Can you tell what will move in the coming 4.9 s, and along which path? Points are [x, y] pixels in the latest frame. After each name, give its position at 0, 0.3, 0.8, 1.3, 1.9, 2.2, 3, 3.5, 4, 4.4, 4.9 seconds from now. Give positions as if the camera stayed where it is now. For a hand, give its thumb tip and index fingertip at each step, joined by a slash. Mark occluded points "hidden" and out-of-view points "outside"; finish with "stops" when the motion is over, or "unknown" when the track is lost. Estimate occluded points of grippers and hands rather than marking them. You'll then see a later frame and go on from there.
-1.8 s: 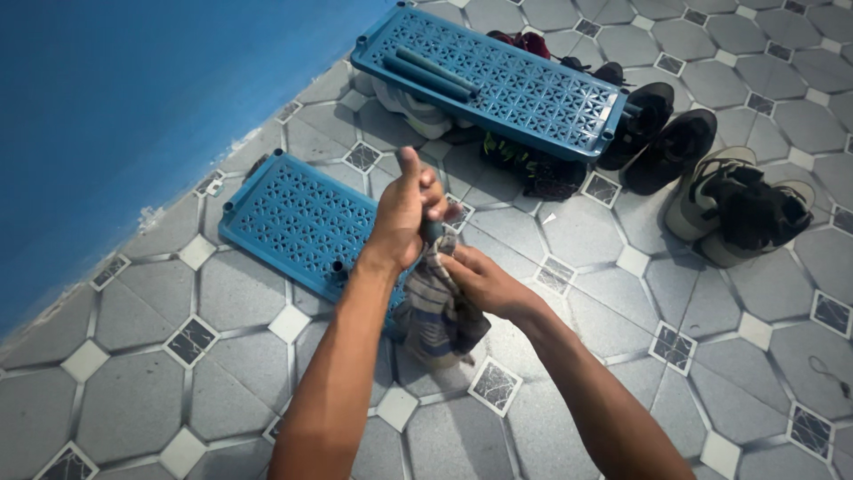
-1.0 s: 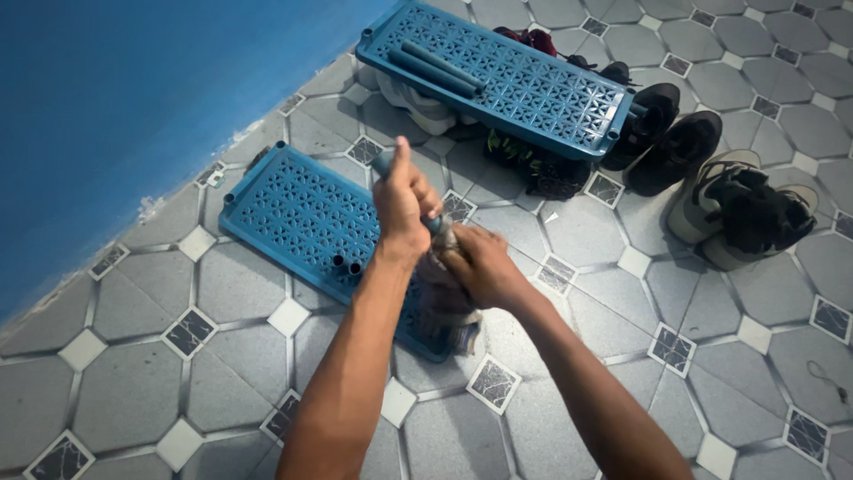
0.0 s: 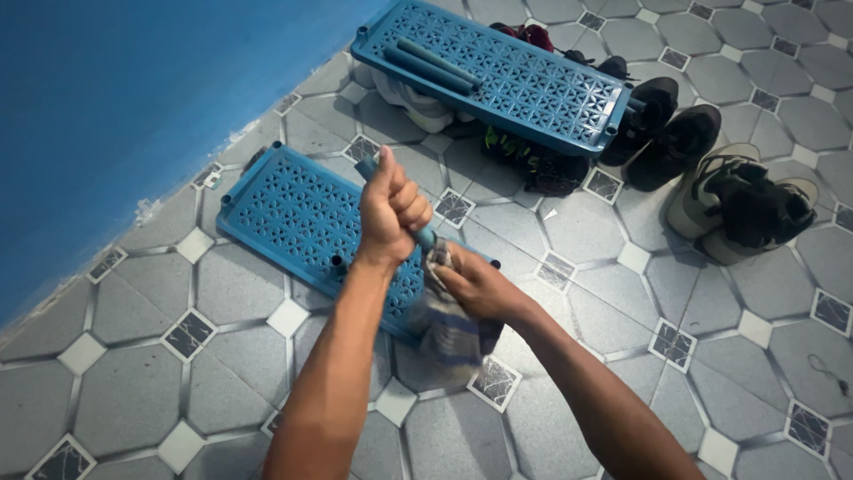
striped grey cloth: [450, 324] [448, 360] [484, 282] [569, 203] [497, 254] [500, 257] [506, 264] [509, 260] [510, 257] [473, 255] [476, 273]
blue plastic tube: [407, 216] [408, 213] [393, 196] [459, 209] [434, 218] [431, 219] [440, 235] [467, 235] [432, 200] [419, 200] [427, 203]
left hand: [377, 150]/[384, 197] [368, 145]/[384, 182] [349, 146]/[364, 156] [483, 216]/[484, 186] [488, 226]/[491, 204] [482, 228]/[493, 208] [497, 234]/[505, 218] [493, 236]/[490, 237] [387, 163]/[412, 162] [370, 180]/[391, 177] [390, 179]/[401, 174]
right hand: [436, 267]/[436, 274] [457, 246]/[441, 258] [557, 225]/[536, 235] [577, 201]/[572, 196] [505, 241]/[510, 226] [509, 229]/[501, 230] [512, 247]/[507, 242] [523, 223]/[512, 229] [534, 237]/[520, 235] [482, 262]/[483, 251] [498, 233]/[487, 245]

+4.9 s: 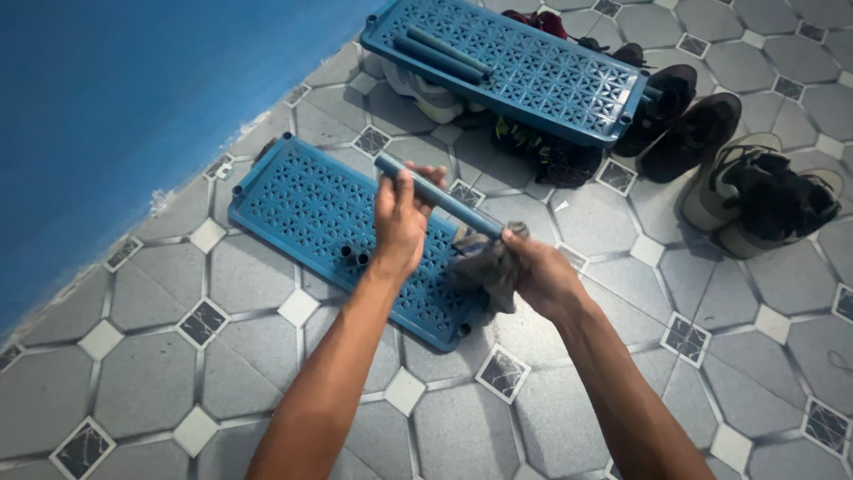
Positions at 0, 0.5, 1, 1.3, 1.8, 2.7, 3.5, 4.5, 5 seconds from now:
striped grey cloth: [488, 269] [554, 261] [551, 246] [542, 245] [513, 218] [499, 165] [497, 163] [522, 197] [671, 291]
blue plastic tube: [440, 197] [404, 218] [413, 239] [413, 246] [406, 248] stops
blue plastic tube: [437, 59] [437, 59] [437, 59] [437, 59] [437, 59] [437, 59] [441, 53] [482, 113] [494, 166]
blue plastic tube: [449, 52] [449, 52] [449, 52] [449, 52] [449, 52] [449, 52] [453, 35] [511, 32] [654, 105]
left hand: [402, 173]/[413, 168] [375, 193]/[382, 193] [396, 213]/[376, 197] [392, 221]/[368, 208] [428, 159]/[410, 148] [464, 100]/[451, 75] [456, 105]/[446, 91] [498, 121]/[498, 125] [506, 166]/[504, 165]
right hand: [510, 229]/[499, 241] [629, 213]/[622, 218] [579, 198]/[572, 202] [547, 182]/[545, 185] [499, 132]/[511, 133] [480, 70]/[491, 63] [468, 85]/[484, 74] [520, 161]/[533, 130] [666, 210]/[674, 192]

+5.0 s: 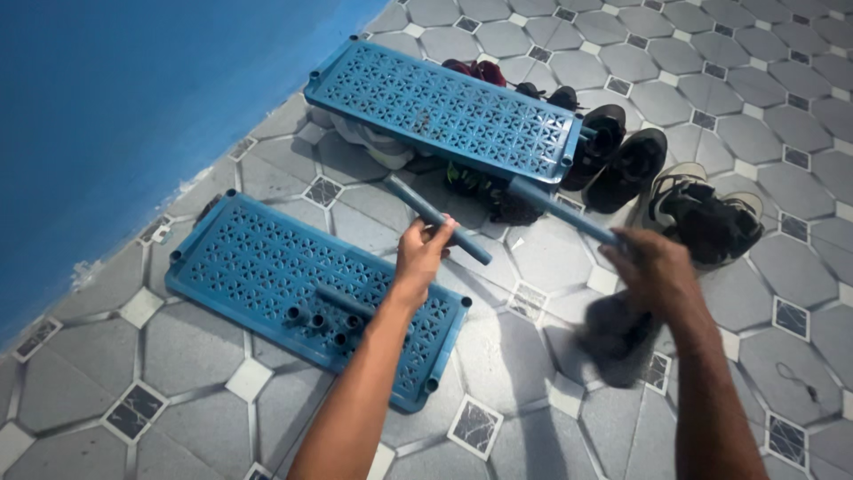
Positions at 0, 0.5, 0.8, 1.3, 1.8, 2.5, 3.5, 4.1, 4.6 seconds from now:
striped grey cloth: [621, 333] [591, 354] [591, 353] [546, 334] [498, 333] [492, 325] [486, 325] [490, 330] [499, 318]
blue plastic tube: [440, 220] [418, 258] [417, 268] [460, 266] [470, 292] [468, 283] [441, 287] [463, 293] [467, 283]
blue plastic tube: [566, 215] [471, 302] [455, 311] stops
left hand: [451, 221]/[449, 218] [430, 260]/[424, 250] [427, 269]/[425, 266] [465, 288]/[462, 268] [473, 305]/[484, 273] [470, 292]/[478, 262] [475, 286]/[474, 262] [477, 283]/[476, 298] [478, 273]/[480, 294]
right hand: [606, 255]/[612, 235] [496, 299]/[504, 290] [513, 306]/[534, 287] [563, 298]/[573, 288] [527, 286]/[529, 273] [510, 281]/[511, 276] [505, 269]/[500, 277] [500, 281]/[495, 280] [507, 267]/[505, 276]

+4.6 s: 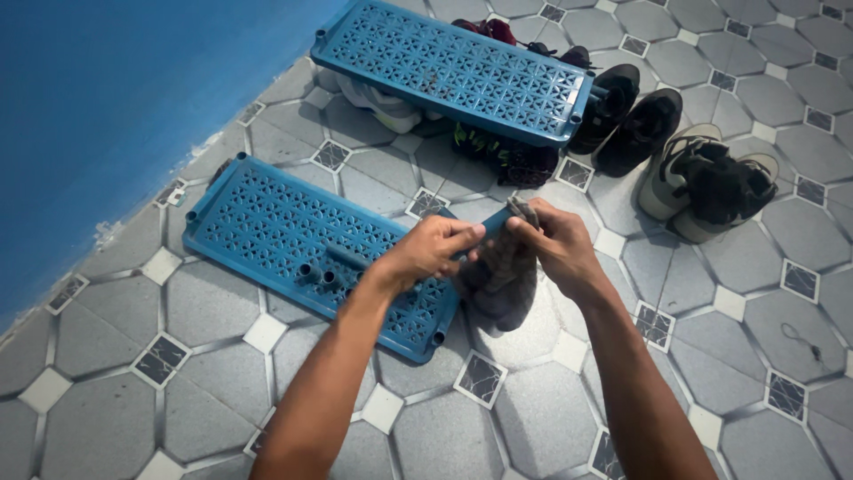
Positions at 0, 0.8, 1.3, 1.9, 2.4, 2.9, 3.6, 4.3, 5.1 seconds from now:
striped grey cloth: [504, 273] [478, 270] [485, 238] [482, 252] [504, 239] [478, 258] [477, 228] [474, 291] [453, 330]
blue plastic tube: [473, 237] [458, 250] [465, 262] [450, 252] [471, 239] [466, 212] [465, 209] [457, 212] [428, 206]
left hand: [484, 229]/[485, 250] [476, 212]/[472, 229] [483, 203]/[497, 236] [491, 230]/[472, 230] [501, 230]/[483, 229] [465, 204]/[463, 192] [472, 190]/[485, 178] [453, 173]/[464, 183] [397, 153]/[420, 158]
right hand: [513, 223]/[511, 232] [492, 215]/[487, 194] [513, 191]/[504, 183] [502, 196]/[492, 196] [542, 188]/[533, 181] [507, 199]/[486, 201] [467, 220]/[476, 210] [447, 228]/[465, 227] [445, 225]/[425, 256]

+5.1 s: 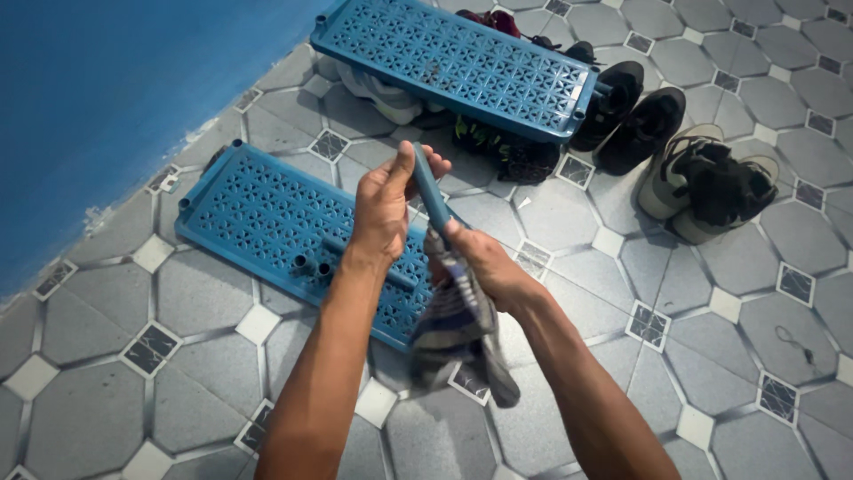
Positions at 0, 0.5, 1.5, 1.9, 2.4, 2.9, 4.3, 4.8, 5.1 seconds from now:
striped grey cloth: [456, 327] [475, 255] [480, 271] [471, 296] [466, 280] [472, 283] [483, 259] [483, 256] [473, 255]
blue plastic tube: [435, 203] [420, 198] [406, 206] [392, 203] [416, 200] [428, 194] [417, 197] [422, 201] [417, 188]
left hand: [405, 148]/[428, 154] [383, 136]/[400, 141] [348, 148]/[368, 151] [324, 171]/[351, 172] [338, 168]/[360, 168] [354, 165]/[375, 154] [468, 207]/[475, 199] [467, 209]/[475, 200] [455, 201]/[461, 191]
right hand: [451, 222]/[430, 252] [420, 247]/[446, 247] [430, 260]/[455, 263] [486, 252]/[475, 252] [472, 237]/[473, 237] [504, 226]/[488, 237] [497, 212]/[490, 213] [505, 200]/[495, 210] [496, 209]/[489, 215]

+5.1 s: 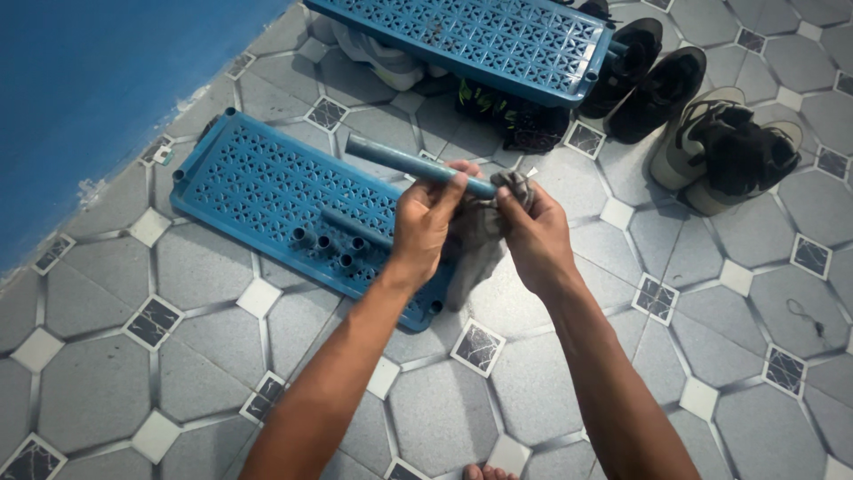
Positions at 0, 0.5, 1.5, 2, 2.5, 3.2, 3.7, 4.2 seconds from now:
striped grey cloth: [480, 237] [488, 248] [555, 287] [551, 277] [558, 271] [513, 262] [509, 203] [491, 224]
blue plastic tube: [421, 167] [427, 187] [384, 199] [386, 225] [390, 225] [374, 216] stops
blue plastic tube: [466, 208] [466, 208] [466, 208] [463, 203] [474, 190] [464, 170] [452, 172] [441, 206]
left hand: [462, 180]/[468, 170] [467, 195]/[481, 188] [406, 207]/[400, 213] [403, 222]/[357, 209] [410, 210]/[377, 198] [480, 154]/[481, 151] [478, 181]/[474, 152] [483, 198]/[479, 170]
right hand: [505, 189]/[498, 196] [508, 181]/[501, 197] [532, 245]/[544, 252] [497, 231]/[506, 216] [495, 228]/[505, 227] [510, 222]/[509, 214] [540, 155]/[531, 141] [501, 173]/[505, 161]

